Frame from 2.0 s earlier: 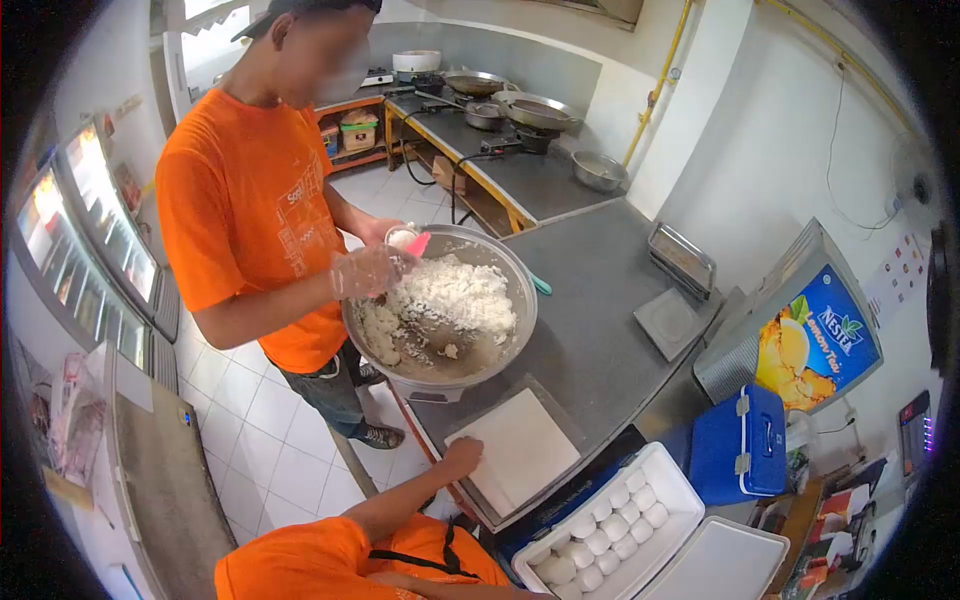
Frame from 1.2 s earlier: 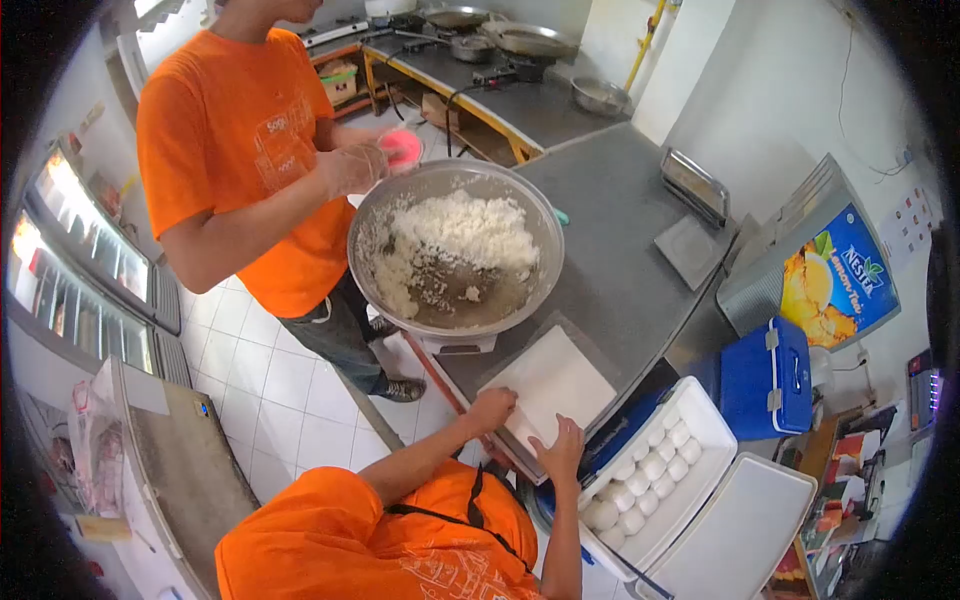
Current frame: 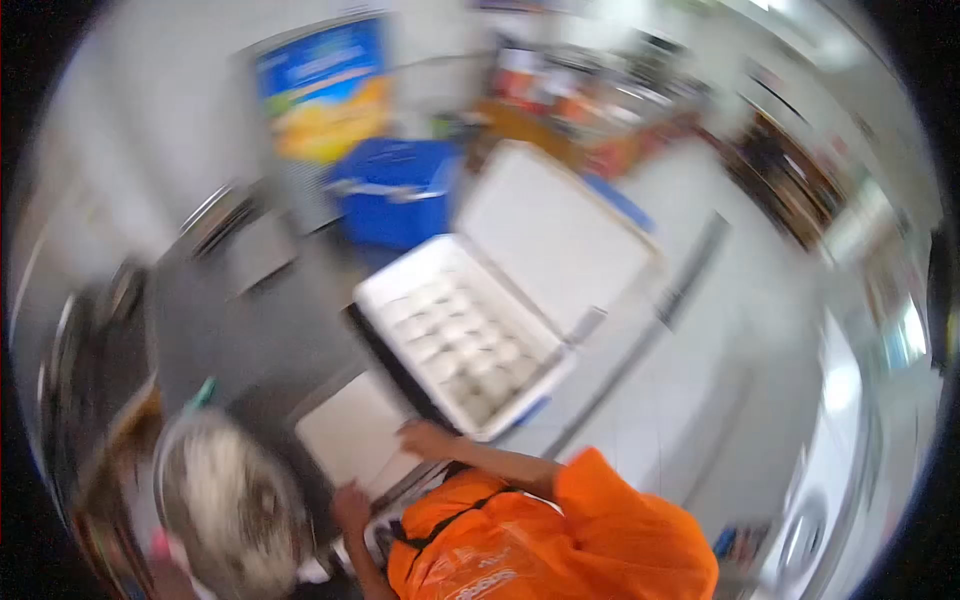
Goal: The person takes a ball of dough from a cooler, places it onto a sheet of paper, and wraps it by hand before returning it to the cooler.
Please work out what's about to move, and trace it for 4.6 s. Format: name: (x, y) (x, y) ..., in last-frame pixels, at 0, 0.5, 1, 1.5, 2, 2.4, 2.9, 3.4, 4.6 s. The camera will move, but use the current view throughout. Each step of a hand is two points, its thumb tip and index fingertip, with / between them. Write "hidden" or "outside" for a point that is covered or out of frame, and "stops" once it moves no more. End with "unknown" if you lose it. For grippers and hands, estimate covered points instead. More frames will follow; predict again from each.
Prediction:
white rice ball: hidden hidden hidden hidden hidden hidden (342, 427) (342, 427) (378, 435)
left hand: (363, 494)/(360, 488) (367, 493)/(361, 484) (364, 491)/(362, 486) (364, 491)/(361, 487) (333, 457)/(338, 431) (357, 469)/(346, 456) (379, 469)/(366, 453) (383, 462)/(369, 439) (359, 464)/(352, 456)
right hand: (408, 450)/(409, 448) (410, 447)/(409, 446) (414, 445)/(405, 442) (407, 442)/(403, 440) (410, 443)/(406, 441) (397, 429)/(401, 428) (402, 413)/(406, 405) (353, 394)/(352, 392) (386, 444)/(380, 434)

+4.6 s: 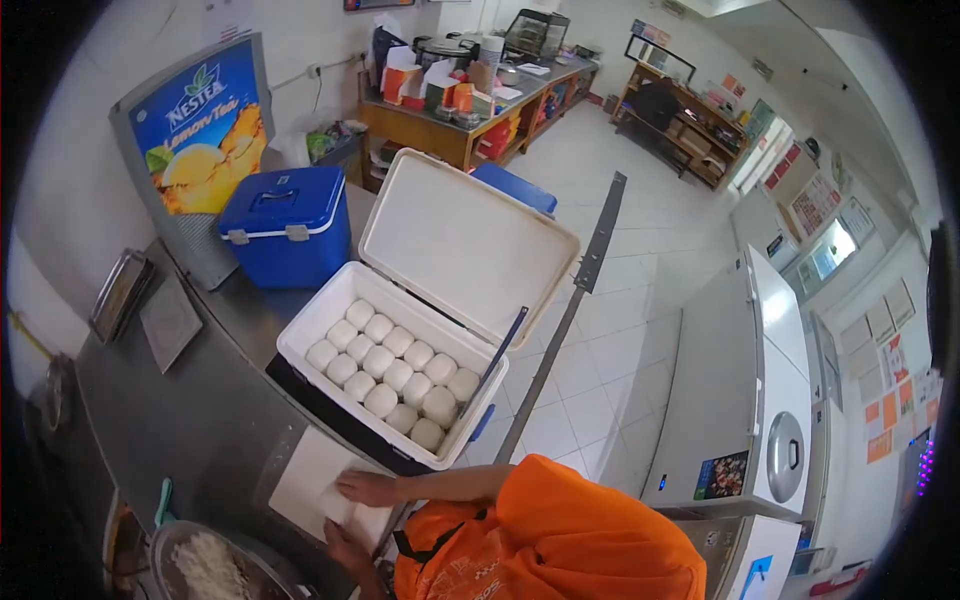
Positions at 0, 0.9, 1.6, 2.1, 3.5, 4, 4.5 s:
white rice ball: (343, 496) (343, 509) (352, 465) (387, 419) (406, 411) stops
single white wrapping sheet: (341, 493) (342, 509) (356, 458) (388, 425) (406, 411) stops
left hand: (337, 525)/(327, 519) (335, 513)/(326, 504) (337, 467)/(314, 457) (379, 468)/(358, 465) (367, 534)/(365, 528) (374, 534)/(372, 534) (369, 536)/(346, 528)
right hand: (354, 499)/(344, 490) (342, 496)/(336, 493) (356, 467)/(345, 460) (382, 437)/(379, 425) (376, 507)/(365, 500) stops

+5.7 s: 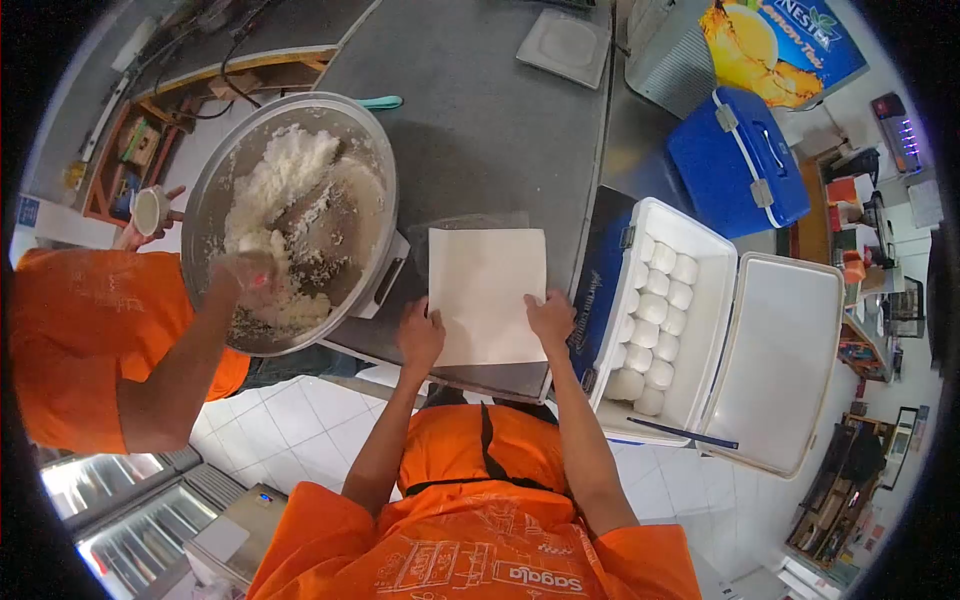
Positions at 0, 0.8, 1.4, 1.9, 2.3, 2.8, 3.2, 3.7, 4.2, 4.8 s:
stack of white paper sheets: (487, 295) (549, 305) (579, 294) (599, 268) (584, 268) (556, 275) (526, 282) (540, 284) (609, 252) (503, 306)
clear plastic bag: (480, 285) (480, 285) (489, 277) (483, 269) (524, 311) (506, 329) (477, 349) (477, 365) (496, 328) (493, 348)
left hand: (434, 312)/(426, 301) (467, 320)/(459, 304) (493, 325)/(492, 305) (485, 329)/(478, 300) (567, 359)/(553, 313) (549, 335)/(547, 336) (514, 363)/(508, 365) (503, 393)/(497, 384) (511, 392)/(509, 358) (500, 389)/(494, 365)
right hand: (531, 299)/(550, 294) (605, 306)/(609, 293) (637, 306)/(634, 297) (651, 307)/(647, 291) (625, 298)/(623, 291) (601, 308)/(596, 303) (565, 310)/(561, 302) (584, 299)/(582, 293) (659, 251)/(659, 237) (540, 328)/(539, 323)

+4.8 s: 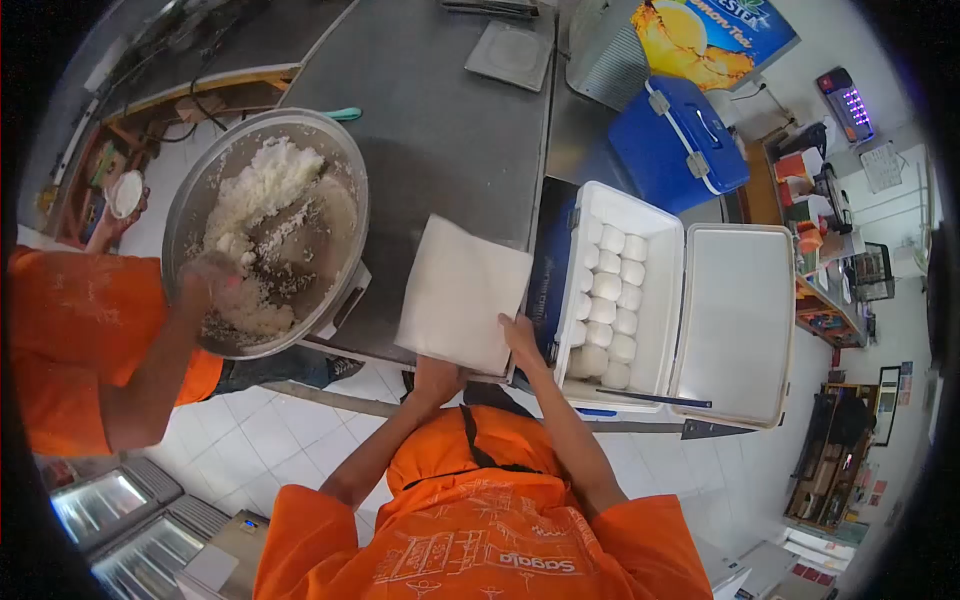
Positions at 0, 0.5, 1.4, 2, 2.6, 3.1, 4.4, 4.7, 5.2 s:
stack of white paper sheets: (465, 295) (465, 278) (452, 266) stops
clear plastic bag: (459, 332) (459, 347) (483, 351) (478, 354) (464, 350) stops
left hand: (470, 370)/(462, 347) (472, 364)/(460, 339) (474, 362)/(470, 344) (464, 365)/(455, 358) (511, 418)/(511, 395) (579, 429)/(573, 416) (464, 339)/(466, 328) (476, 336)/(479, 322) (432, 331)/(430, 319)
right hand: (502, 311)/(500, 308) (508, 289)/(513, 284) (496, 278)/(511, 258) (500, 302)/(519, 278) (488, 312)/(516, 285) (485, 327)/(502, 289) (507, 333)/(508, 304) (505, 333)/(498, 313) (507, 318)/(506, 316)

